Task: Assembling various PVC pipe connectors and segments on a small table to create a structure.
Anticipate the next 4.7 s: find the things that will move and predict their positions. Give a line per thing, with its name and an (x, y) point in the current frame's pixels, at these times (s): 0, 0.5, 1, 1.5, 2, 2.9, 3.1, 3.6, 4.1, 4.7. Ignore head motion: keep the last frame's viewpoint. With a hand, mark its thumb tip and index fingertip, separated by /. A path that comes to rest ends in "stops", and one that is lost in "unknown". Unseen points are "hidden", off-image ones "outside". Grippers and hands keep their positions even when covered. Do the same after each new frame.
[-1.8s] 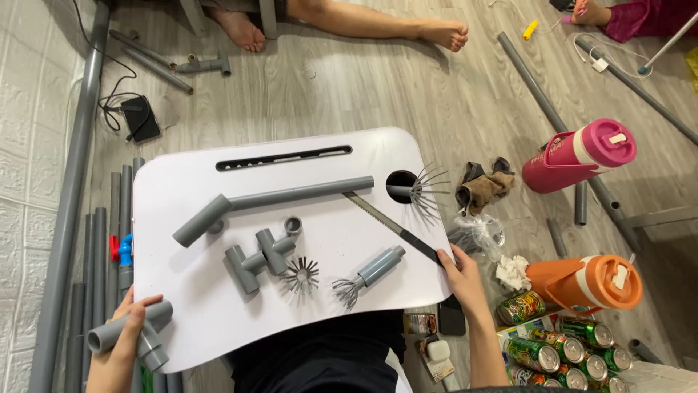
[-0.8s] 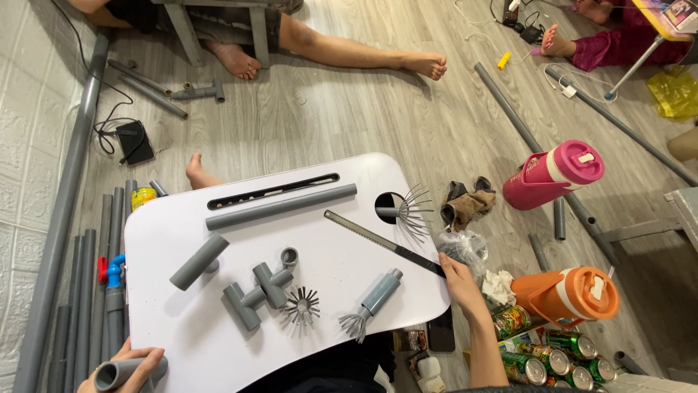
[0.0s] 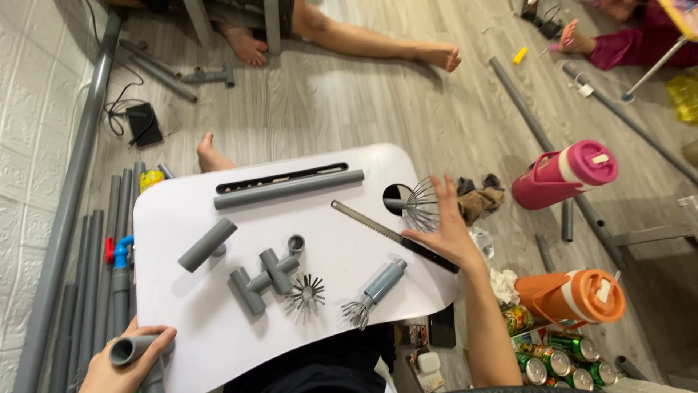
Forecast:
white lap table: (294, 262) (294, 263) (296, 264) (286, 248) (291, 243) (305, 259) (304, 261) (303, 244) stops
large gray PVC tee connector: (140, 349) (142, 349) (140, 350) (133, 346) (128, 346) (120, 346) (118, 344) (175, 236) (248, 255) (234, 261)
long thin gray pipe with whisk end: (406, 204) (407, 197) (423, 201) (331, 211) (298, 229) stops
medium gray pipe with flared fringed end: (361, 308) (361, 308) (361, 308) (361, 308) (361, 308) (361, 308) (361, 308) (361, 308) (360, 322) (364, 258)
short gray PVC reducer coupling: (385, 281) (385, 281) (385, 281) (385, 281) (385, 281) (385, 281) (385, 281) (385, 281) (378, 292) (377, 255)
left hand: (173, 337)/(168, 341) (174, 337)/(168, 334) (172, 340)/(169, 334) (165, 334)/(164, 330) (161, 333)/(161, 332) (154, 329)/(150, 338) (153, 327)/(148, 335) (207, 223)/(195, 200) (271, 242)/(260, 215) (262, 256)/(251, 227)
right hand: (403, 236)/(432, 176) (416, 207)/(419, 204) (445, 209)/(445, 202) (378, 207)/(377, 200) (386, 188)/(373, 195) (431, 231)/(429, 240) (431, 231)/(428, 238) (435, 231)/(442, 218) (400, 319)/(377, 273) (373, 274)/(367, 251)

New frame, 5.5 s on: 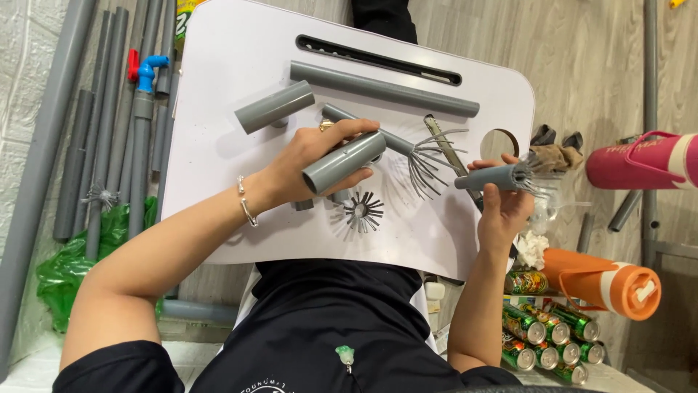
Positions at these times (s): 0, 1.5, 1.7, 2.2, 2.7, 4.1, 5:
large gray PVC tee connector: (345, 163) (333, 143) (329, 134) (325, 136) (378, 71) (494, 196) (527, 73)
medium gray pipe with flared fringed end: (517, 177) (679, 231) (572, 221) (467, 204) hidden hidden hidden
short gray PVC reducer coupling: (485, 179) (466, 186) stops
left hand: (370, 167)/(377, 124) (338, 141)/(377, 131) (309, 104)/(372, 124) (303, 113)/(364, 125) (393, 76)/(408, 29) (495, 278)/(567, 175) (505, 78)/(548, 11)
right hand: (488, 185)/(502, 158) (544, 216)/(570, 190) (463, 215)/(466, 182) (403, 198)/(412, 183) (478, 270)/(504, 258) (693, 213)/(627, 155) (562, 110)/(583, 52)

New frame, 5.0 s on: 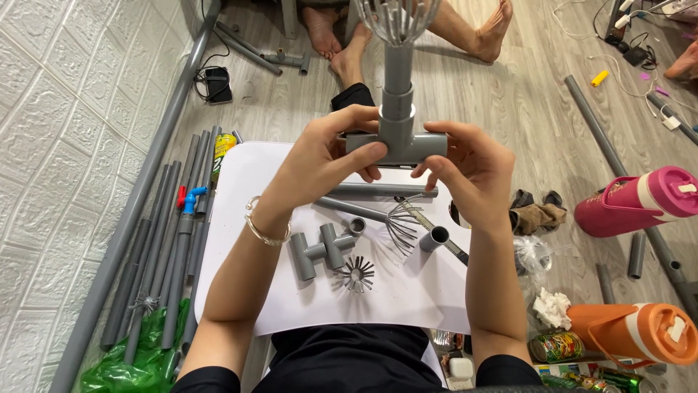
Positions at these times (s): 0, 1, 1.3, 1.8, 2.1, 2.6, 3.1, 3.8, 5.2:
large gray PVC tee connector: (397, 143) (393, 152) (391, 152) (386, 157) (385, 159) (384, 166) (390, 175) stops
medium gray pipe with flared fringed end: (398, 57) (423, 103) (425, 124) (421, 117) (415, 116) (395, 118) (409, 132) (420, 132) (417, 145)
left hand: (379, 147)/(391, 113) (375, 172)/(381, 136) (372, 172)/(380, 137) (369, 176)/(374, 142) (367, 177)/(370, 147) (365, 182)/(369, 158) (374, 194)/(375, 166) (380, 204)/(384, 166) (371, 202)/(378, 167)
right hand: (429, 158)/(429, 127) (392, 169)/(398, 142) (396, 175)/(403, 147) (396, 174)/(398, 146) (396, 176)/(398, 147) (396, 183)/(392, 151) (400, 195)/(398, 168) (399, 199)/(399, 170) (404, 199)/(405, 169)

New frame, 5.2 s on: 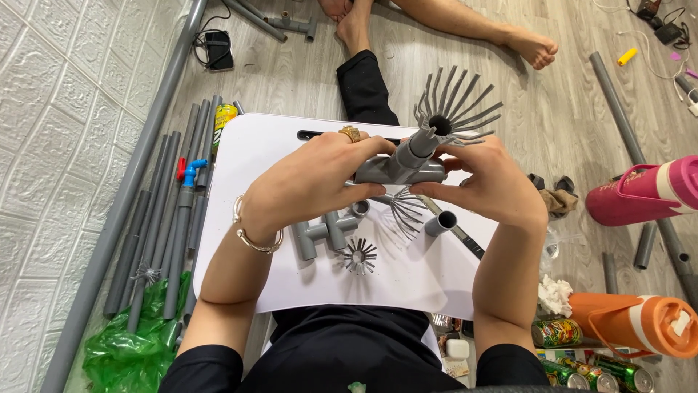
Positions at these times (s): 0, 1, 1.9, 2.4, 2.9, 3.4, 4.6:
large gray PVC tee connector: (401, 167) (394, 164) (387, 166) (379, 188) (374, 210) (370, 210) (374, 288)
medium gray pipe with flared fringed end: (434, 131) (427, 132) (412, 145) (417, 175) (412, 187) (407, 200) (355, 257)
left hand: (382, 191)/(390, 154) (377, 185)/(384, 147) (370, 182)/(367, 157) (362, 203)/(353, 179) (342, 201)/(337, 214) (339, 202)/(339, 226) (340, 304)/(341, 298)
right hand: (416, 189)/(419, 156) (415, 186)/(412, 140) (411, 181)/(402, 148) (409, 196)/(395, 194) (411, 213)/(401, 221) (409, 215)/(405, 221) (397, 320)/(396, 316)

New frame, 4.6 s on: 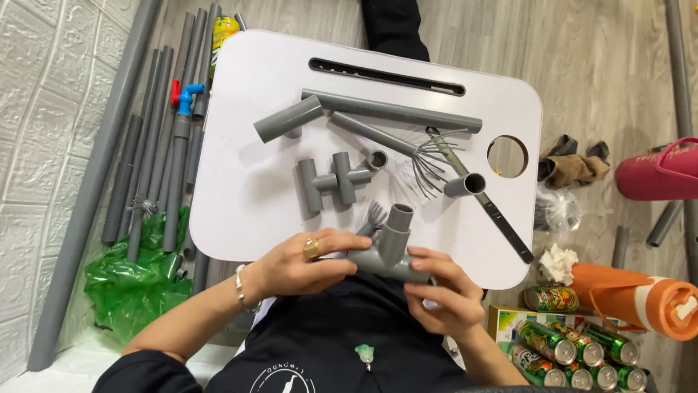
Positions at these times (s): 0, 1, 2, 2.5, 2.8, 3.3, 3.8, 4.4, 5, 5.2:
large gray PVC tee connector: (387, 258) (415, 92) (357, 102) (361, 115) (364, 123) (370, 128) (376, 143) (372, 146) (378, 153) (378, 158)
medium gray pipe with flared fringed end: (371, 224) (371, 224) (352, 236) (458, 166) (448, 137) (418, 98) (414, 133) (396, 142) (415, 145) (408, 145)
short gray fringed pipe crown: (371, 216) (371, 216) (460, 218) (550, 221) (539, 110) (435, 24) (393, 99) (377, 105) (404, 99) (410, 88)
left hand: (349, 272)/(351, 267) (383, 71)/(380, 75) (322, 89)/(327, 110) (332, 104)/(326, 123) (342, 108)/(334, 131) (347, 114)/(341, 133) (356, 128)/(347, 145) (355, 133)/(348, 150) (360, 134)/(351, 152) (358, 138)/(353, 150)
right hand: (406, 291)/(406, 290) (468, 74)/(443, 95) (381, 234)/(362, 217) (483, 169)/(458, 146) (462, 104)/(430, 108) (437, 85)/(401, 87) (457, 85)/(452, 72) (397, 139)/(387, 94) (407, 123)/(390, 86) (402, 112)/(401, 72)

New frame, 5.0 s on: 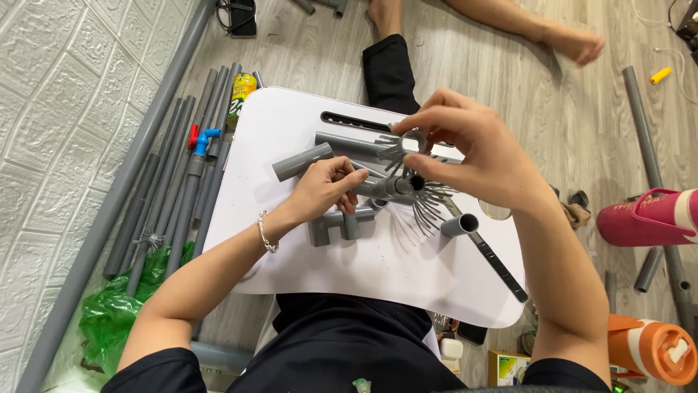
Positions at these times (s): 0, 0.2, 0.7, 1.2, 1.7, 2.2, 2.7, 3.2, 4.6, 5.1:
large gray PVC tee connector: (380, 190) (380, 194) (378, 230) (367, 215) (369, 201) (378, 200) (381, 190) (388, 192) (384, 276) (383, 276)
medium gray pipe with flared fringed end: (412, 183) (406, 184) (394, 204) (374, 183) (386, 170) (395, 170) (398, 160) (412, 150) (400, 334) hidden
short gray fringed pipe crown: (406, 145) (410, 137) (401, 152) (465, 152) (378, 235) stops
left hand: (364, 174)/(356, 189) (363, 177)/(357, 188) (382, 236)/(379, 207) (378, 218)/(370, 189) (386, 218)/(375, 183) (395, 217)/(384, 183) (399, 207)/(386, 177) (405, 217)/(399, 169) (354, 281)/(355, 288) (350, 276)/(359, 270)
right hand: (408, 164)/(395, 135) (404, 155)/(404, 125) (395, 168)/(402, 142) (454, 156)/(467, 135) (405, 205)/(409, 174) (408, 194)/(418, 157) (414, 192)/(413, 176) (416, 197)/(400, 186) (397, 298)/(394, 302) (396, 302)/(395, 305)

